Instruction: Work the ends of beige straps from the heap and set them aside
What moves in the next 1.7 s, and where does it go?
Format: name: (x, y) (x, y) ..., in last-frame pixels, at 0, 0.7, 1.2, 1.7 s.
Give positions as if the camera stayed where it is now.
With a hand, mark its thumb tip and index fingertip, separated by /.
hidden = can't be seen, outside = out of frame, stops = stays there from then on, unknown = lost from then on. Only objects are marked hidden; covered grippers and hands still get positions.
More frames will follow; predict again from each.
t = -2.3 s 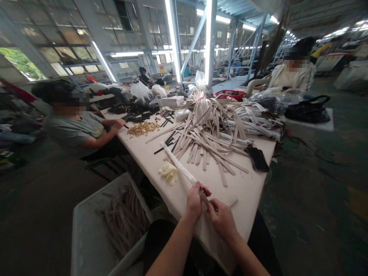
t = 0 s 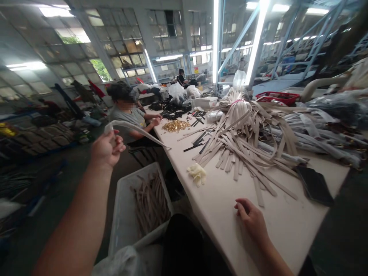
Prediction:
clear plastic sleeve: (129, 126) (110, 175) hidden hidden
white plastic sack: (124, 263) (124, 263) outside outside
left hand: (115, 133)/(120, 133) (114, 170)/(115, 171) (92, 263)/(90, 266) outside

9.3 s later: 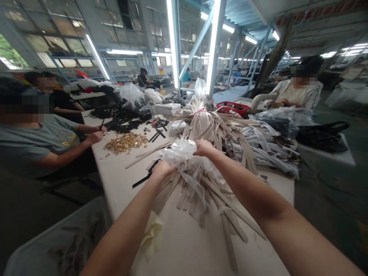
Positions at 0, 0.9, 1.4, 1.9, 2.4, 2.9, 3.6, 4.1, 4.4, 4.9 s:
bunch of clear plastic sleeves: (183, 159) (193, 169) stops
clear plastic sleeve: hidden (199, 275) outside (199, 257) (194, 235) (191, 242) outside outside outside outside
left hand: (176, 167)/(168, 165) (200, 238)/(202, 239) (185, 216)/(189, 220) unknown
right hand: (193, 155)/(196, 143) (194, 266)/(193, 269) outside outside (231, 271)/(227, 262) outside/(208, 270) outside outside (203, 275)/outside (203, 275)/outside

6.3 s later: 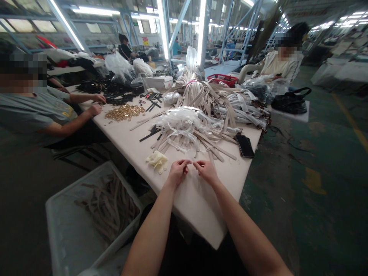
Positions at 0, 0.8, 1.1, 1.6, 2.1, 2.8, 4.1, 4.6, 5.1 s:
beige strap: hidden (202, 178) (200, 170) (200, 163) (201, 162) (202, 163) (193, 170) stops
right hand: (197, 162)/(197, 165) (204, 176)/(196, 171) (199, 173)/(197, 174) (190, 163)/(190, 164) (191, 163)/(190, 168) (190, 163)/(192, 168) (192, 169)/(191, 176) stops

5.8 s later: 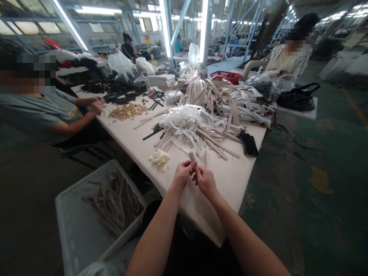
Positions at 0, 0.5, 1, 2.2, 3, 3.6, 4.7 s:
clear plastic sleeve: (191, 157) (182, 156) (183, 155) (185, 157) (180, 150) (176, 149) (168, 148)
beige strap: (195, 165) (189, 168) (191, 167) (194, 174) (194, 174) (198, 180) (193, 164)
left hand: (196, 162)/(194, 167) (191, 167)/(191, 171) (194, 166)/(200, 172) (192, 164)/(198, 168) (189, 160)/(191, 165) (188, 161)/(192, 166) (193, 159)/(196, 165)
right hand: (196, 167)/(193, 176) (193, 174)/(190, 182) (195, 174)/(193, 182) (195, 175)/(193, 185) (194, 176)/(193, 185) (194, 177)/(193, 183) (197, 170)/(194, 174)

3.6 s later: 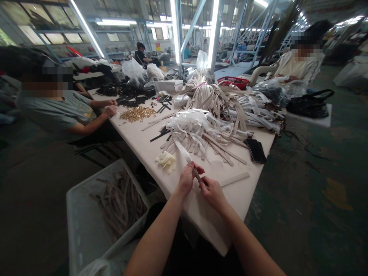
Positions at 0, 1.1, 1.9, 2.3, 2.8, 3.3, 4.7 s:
clear plastic sleeve: (183, 152) (175, 151) stops
beige strap: (204, 184) (199, 167) (187, 157) (181, 154) (180, 155) (179, 154) (181, 158)
left hand: (195, 164)/(198, 169) (199, 163)/(202, 168) (198, 161)/(200, 166) (200, 163)/(205, 167) (196, 163)/(203, 166) (199, 165)/(203, 166) (194, 159)/(195, 162)
right hand: (200, 181)/(199, 186) (202, 173)/(200, 177) (204, 174)/(204, 182) (204, 173)/(202, 173) (204, 174)/(205, 180) (202, 172)/(201, 177) (214, 160)/(216, 162)

